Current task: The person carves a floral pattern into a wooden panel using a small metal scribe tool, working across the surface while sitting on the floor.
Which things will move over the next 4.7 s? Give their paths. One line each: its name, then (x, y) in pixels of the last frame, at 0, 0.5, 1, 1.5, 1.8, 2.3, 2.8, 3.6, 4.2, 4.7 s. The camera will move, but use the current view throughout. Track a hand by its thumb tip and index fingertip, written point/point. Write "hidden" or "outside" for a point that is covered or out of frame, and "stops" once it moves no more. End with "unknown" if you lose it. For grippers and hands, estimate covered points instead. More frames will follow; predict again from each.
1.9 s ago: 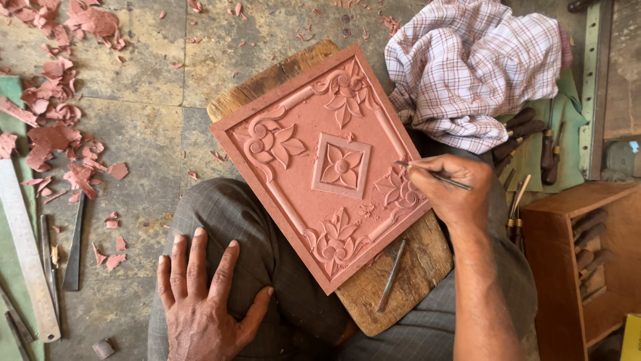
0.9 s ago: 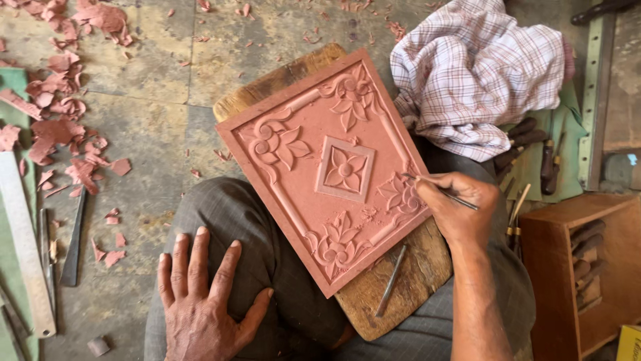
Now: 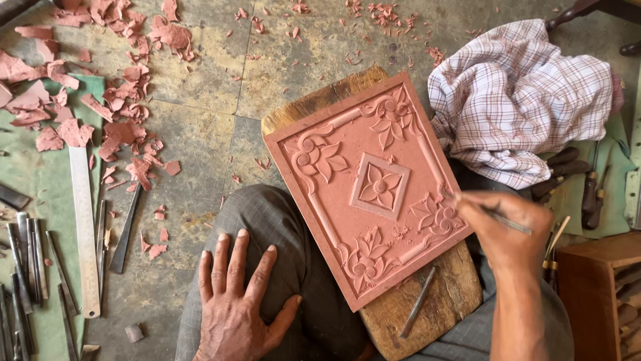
thin dark metal scribe tool: (493, 215) (428, 167) (433, 166) (436, 168) (417, 160) (422, 162) (434, 166) (427, 165) (435, 172) (414, 165)
right hand: (466, 198)/(466, 194) (410, 163)/(411, 166) (412, 165)/(414, 166) (413, 163)/(416, 167) (398, 157)/(400, 158) (405, 160)/(408, 165) (416, 162)/(416, 160) (411, 162)/(416, 171) (415, 169)/(415, 167) (395, 162)/(397, 164)

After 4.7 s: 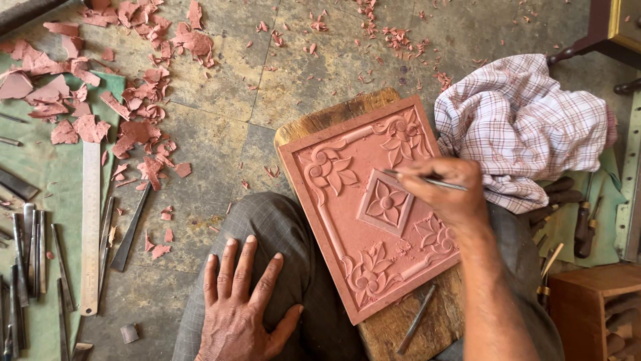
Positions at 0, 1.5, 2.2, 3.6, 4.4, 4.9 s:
thin dark metal scribe tool: (426, 179) (466, 195) (450, 182) (445, 182) (459, 210) (394, 203)
right hand: (407, 175)/(409, 177) (444, 185)/(447, 189) (430, 176)/(432, 178) (427, 178)/(429, 180) (438, 189)/(441, 193) (384, 182)/(382, 188)

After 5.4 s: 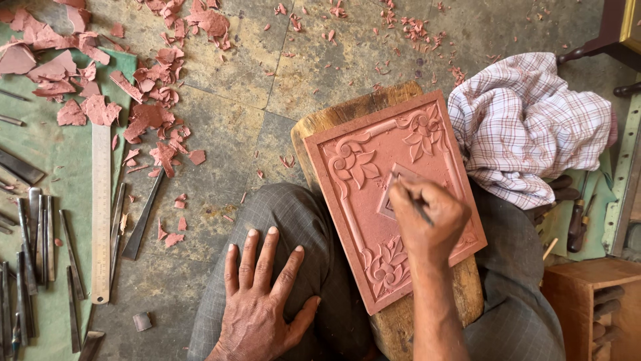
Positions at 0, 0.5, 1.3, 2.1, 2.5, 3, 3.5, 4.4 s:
thin dark metal scribe tool: (413, 201) (411, 202) (417, 214) (401, 244) (403, 238) (402, 238) (396, 251) (384, 217)
right hand: (407, 179)/(404, 194) (405, 183)/(402, 192) (406, 194)/(403, 199) (387, 231)/(388, 224) (393, 222)/(390, 219) (392, 220)/(389, 219) (383, 232)/(384, 226) (370, 201)/(370, 200)

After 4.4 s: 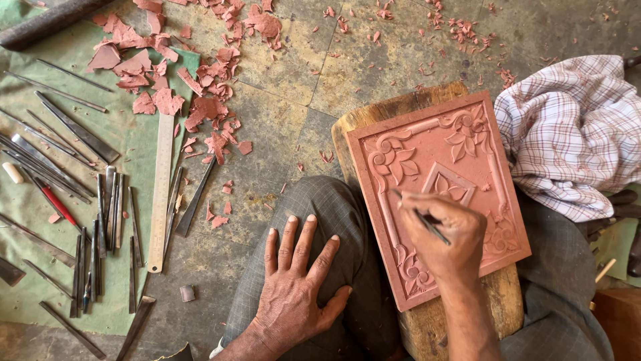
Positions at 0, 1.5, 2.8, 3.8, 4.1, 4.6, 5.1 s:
thin dark metal scribe tool: (421, 218) hidden (418, 222) (439, 245) (483, 251) hidden hidden
left hand: (346, 292)/(335, 238) (366, 281)/(363, 236) (344, 296)/(334, 245) (343, 292)/(331, 241) (344, 285)/(329, 234) (315, 271)/(298, 244) (186, 267)/(175, 270)
right hand: (407, 201)/(407, 200) (209, 256)/(202, 246) (401, 208)/(402, 205) (426, 236)/(426, 226) (428, 255)/(433, 239) unknown

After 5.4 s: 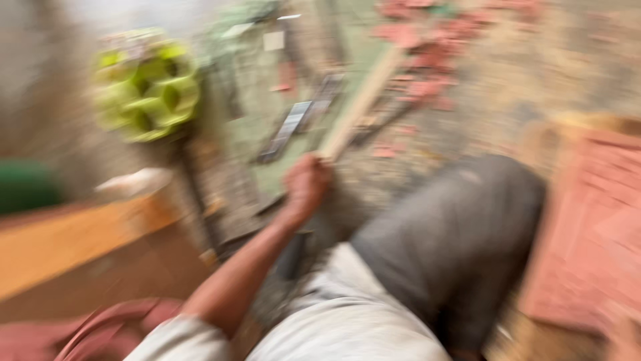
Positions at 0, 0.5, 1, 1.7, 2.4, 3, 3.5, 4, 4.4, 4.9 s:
flat shiny steel chisel: hidden (504, 270) outside outside outside outside outside outside outside outside
left hand: (317, 154)/(315, 163) (449, 276)/(443, 273) (553, 313)/(536, 318) (502, 251)/(504, 204) (504, 301)/(524, 255) stops
right hand: (568, 264)/(589, 265) (525, 318)/(540, 284) (585, 349)/(587, 330) outside outside outside outside outside outside outside

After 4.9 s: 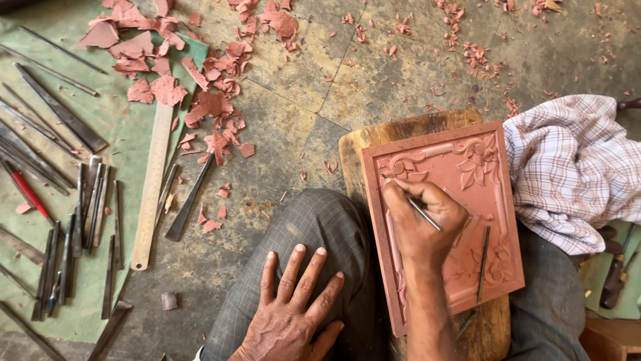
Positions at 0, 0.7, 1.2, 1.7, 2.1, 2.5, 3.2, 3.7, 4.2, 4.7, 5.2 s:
flat shiny steel chisel: (415, 206) (415, 211) (412, 213) (414, 228) (415, 217) (415, 215) (420, 245) (419, 224) (414, 216) (421, 226) (422, 240)
right hand: (396, 187)/(396, 187) (396, 184)/(396, 196) (393, 184)/(393, 192) (394, 202)/(397, 202) (397, 189)/(397, 191) (397, 191)/(398, 191) (396, 222)/(399, 222) (397, 198)/(398, 204) (392, 192)/(393, 193) (400, 200)/(401, 198) (401, 212)/(400, 219)

